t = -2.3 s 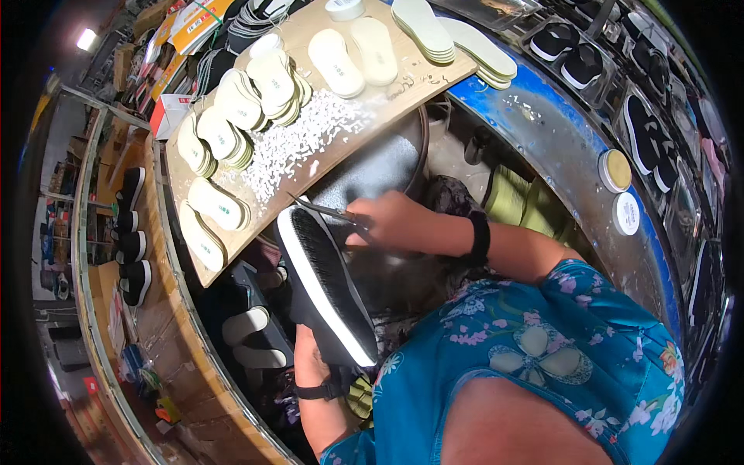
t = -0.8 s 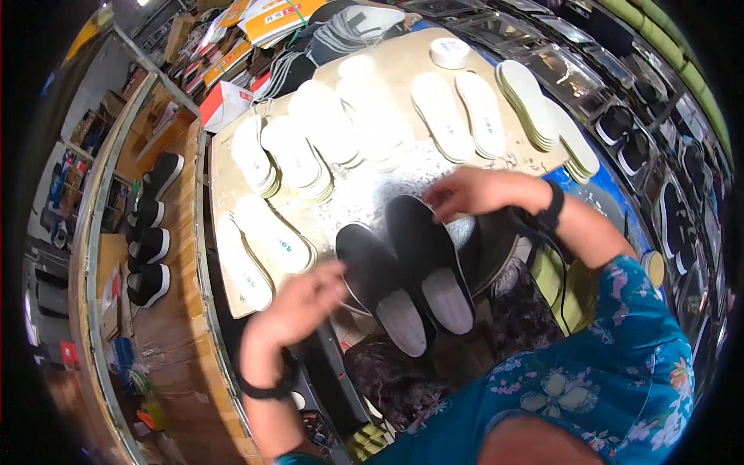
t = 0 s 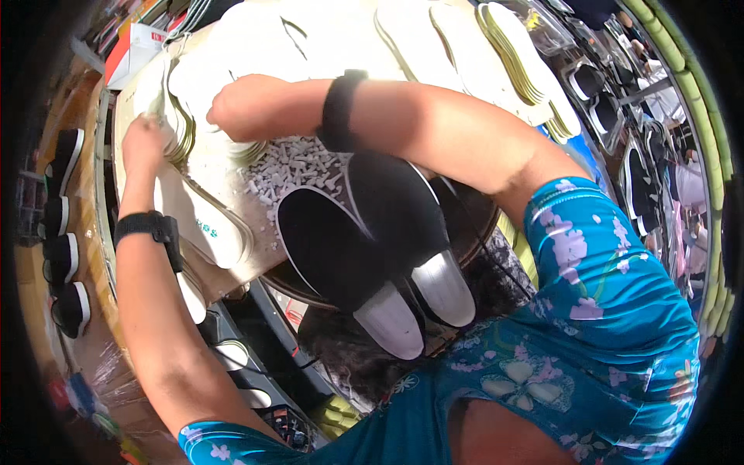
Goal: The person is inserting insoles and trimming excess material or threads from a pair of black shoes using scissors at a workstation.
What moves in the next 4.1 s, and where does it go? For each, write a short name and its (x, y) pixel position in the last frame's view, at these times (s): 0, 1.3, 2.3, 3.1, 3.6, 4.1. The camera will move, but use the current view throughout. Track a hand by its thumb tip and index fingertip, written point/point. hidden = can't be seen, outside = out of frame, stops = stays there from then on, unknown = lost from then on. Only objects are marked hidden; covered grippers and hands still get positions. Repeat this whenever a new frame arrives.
black slip-on shoe with white rim: (407, 232) (407, 232) (408, 215) (401, 215) (392, 206) (393, 253)
black slip-on shoe with white rim: (346, 267) (346, 267) (340, 258) (328, 247) (335, 254) (321, 274)
cream insole: (151, 102) (403, 426) (374, 323) (354, 264) (382, 310) hidden
cream insole: (215, 99) (548, 326) (457, 267) (437, 269) (425, 280) (412, 293)
left hand: (151, 119)/(146, 119) (398, 406)/(400, 410) (357, 283)/(354, 284) (350, 270)/(335, 249) (379, 273)/(361, 263) (368, 283)/(350, 274)
right hand: (236, 121)/(233, 121) (536, 321)/(517, 302) (431, 260)/(425, 253) (425, 248)/(424, 246) (399, 248)/(398, 236) (498, 250)/(481, 222)

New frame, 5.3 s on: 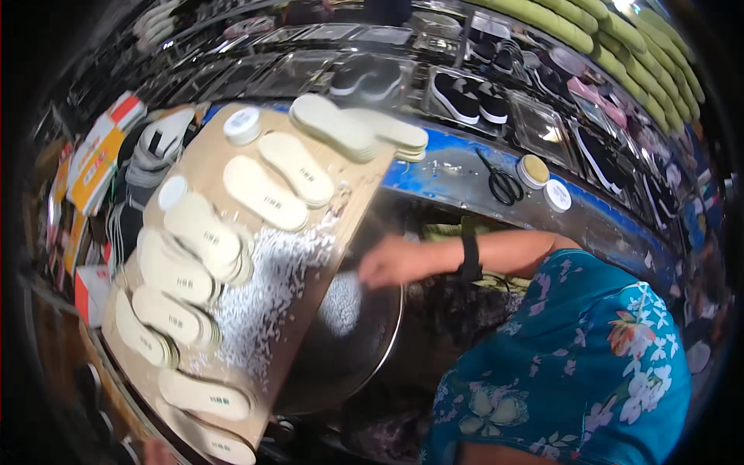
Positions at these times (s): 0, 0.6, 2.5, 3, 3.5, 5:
black-handled scissors: (500, 180) hidden (455, 179) (424, 354) (427, 327) (442, 374)
pair of black slip-on shoes: (366, 79) (333, 82) (345, 372) (396, 450) (369, 428) (342, 445)
left hand: outside (386, 376)/(372, 376) (369, 394)/(357, 392) outside/(374, 463) (369, 456)/(362, 456) (380, 398)/(378, 386)
right hand: (362, 293)/(358, 290) (309, 97)/(309, 92) (443, 172)/(432, 159) (437, 362)/(395, 352) (448, 335)/(413, 324) (457, 369)/(428, 359)

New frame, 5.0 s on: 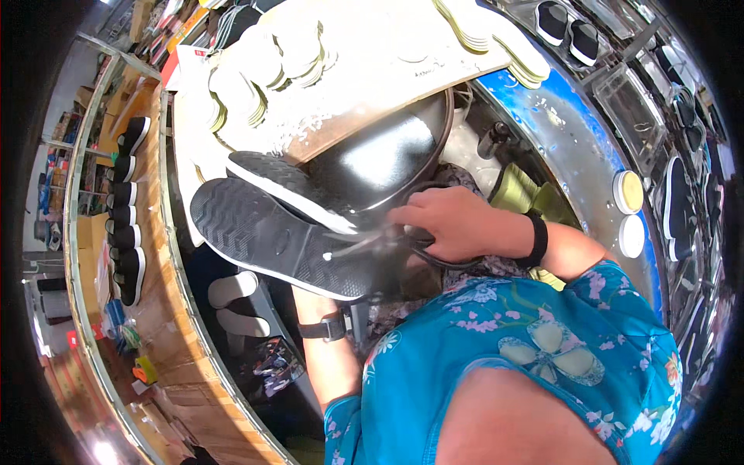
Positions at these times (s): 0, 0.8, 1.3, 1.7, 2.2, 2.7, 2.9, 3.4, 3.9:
black-handled scissors: (395, 236) (356, 266) (432, 146) hidden hidden hidden (282, 244) (404, 179) (426, 181)
pair of black slip-on shoes: (285, 227) (216, 444) (223, 458) outside outside outside outside outside hidden
black slip-on shoe with white rim: (584, 41) (584, 41) (584, 41) (605, 17) (563, 3) outside (211, 243) (277, 222) hidden
black slip-on shoe with white rim: (552, 22) (552, 22) (552, 22) outside outside (407, 8) (225, 233) (260, 214) hidden
left hand: (347, 222)/(357, 215) (222, 457)/(223, 462) (217, 276)/(216, 269) (423, 189)/(405, 178) (437, 194)/(416, 190) (387, 158)/(379, 145) (318, 191)/(309, 179) (343, 165)/(339, 173) unknown
right hand: (413, 251)/(402, 220) (380, 254)/(368, 236) (443, 171)/(425, 148) (586, 24)/(586, 4) unknown

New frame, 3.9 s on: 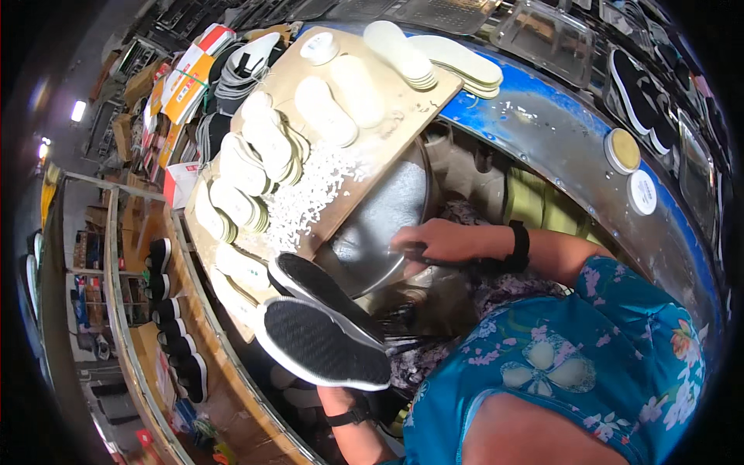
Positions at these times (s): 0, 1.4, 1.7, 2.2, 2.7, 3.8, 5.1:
black-handled scissors: (407, 256) (575, 155) (569, 161) stops
black slip-on shoe with white rim: hidden hidden hidden (321, 319) (340, 281) (335, 215) (389, 247)
black slip-on shoe with white rim: hidden hidden hidden hidden (354, 323) (312, 256) (312, 256)
right hand: (406, 271)/(395, 247) (575, 149)/(580, 135) (496, 174)/(492, 160) (348, 311)/(335, 283) (347, 283)/(338, 257) (374, 237)/(360, 212) (381, 247)/(370, 224)

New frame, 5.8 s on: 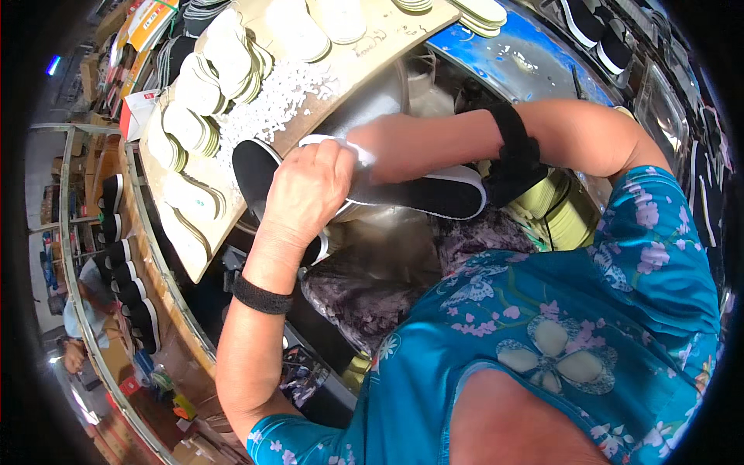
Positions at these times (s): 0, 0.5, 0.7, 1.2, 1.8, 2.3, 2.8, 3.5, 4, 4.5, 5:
black slip-on shoe with white rim: (395, 186) (374, 163) (374, 159) (364, 154) (375, 154) (379, 161) (393, 181) (364, 136) (313, 93) (357, 162) (311, 88)
left hand: (335, 169)/(339, 160) (309, 147)/(302, 142) (321, 152)/(318, 136) (304, 132)/(297, 128) (336, 144)/(331, 141) (340, 162)/(344, 138) (344, 177)/(351, 156) (317, 145)/(313, 149) (331, 139)/(339, 145) (299, 159)/(268, 110) (293, 150)/(291, 141)
right hand: (373, 176)/(364, 156) (371, 165)/(353, 137) (367, 162)/(351, 135) (356, 153)/(343, 125) (369, 159)/(348, 121) (362, 157)/(343, 124) (376, 175)/(359, 150) (370, 149)/(344, 103) (348, 140)/(331, 102) (366, 156)/(325, 122) (399, 122)/(395, 82)

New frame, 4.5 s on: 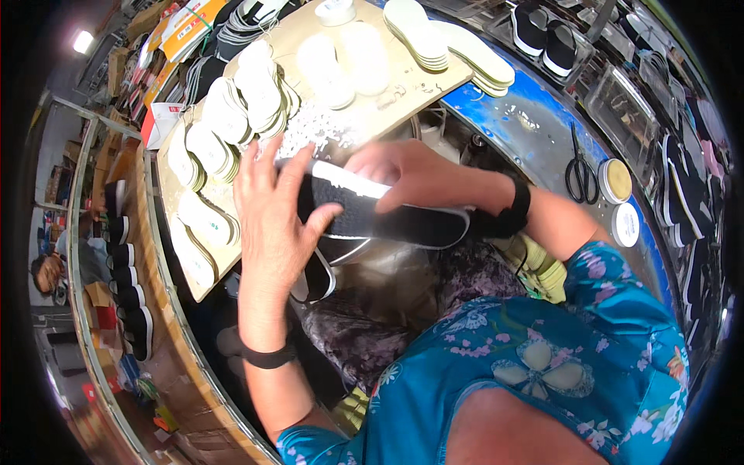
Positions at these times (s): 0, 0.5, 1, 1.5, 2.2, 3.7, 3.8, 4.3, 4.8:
black slip-on shoe with white rim: (378, 209) (342, 137) (371, 141) (344, 128) (339, 129) (346, 117) (348, 121) (385, 117) (369, 147)
left hand: (327, 200)/(307, 153) (321, 191)/(318, 182) (341, 211)/(329, 200) (340, 211)/(338, 210) (345, 205)/(343, 206) (356, 190)/(352, 190) (358, 193)/(355, 194) (314, 186)/(313, 194) (338, 188)/(339, 179)
right hand: (386, 205)/(354, 170) (416, 177)/(415, 139) (379, 175)/(378, 135) (379, 194)/(392, 131) (383, 194)/(385, 135) (393, 182)/(401, 122) (393, 185)/(400, 126) (400, 158)/(406, 116) (384, 159)/(369, 137)

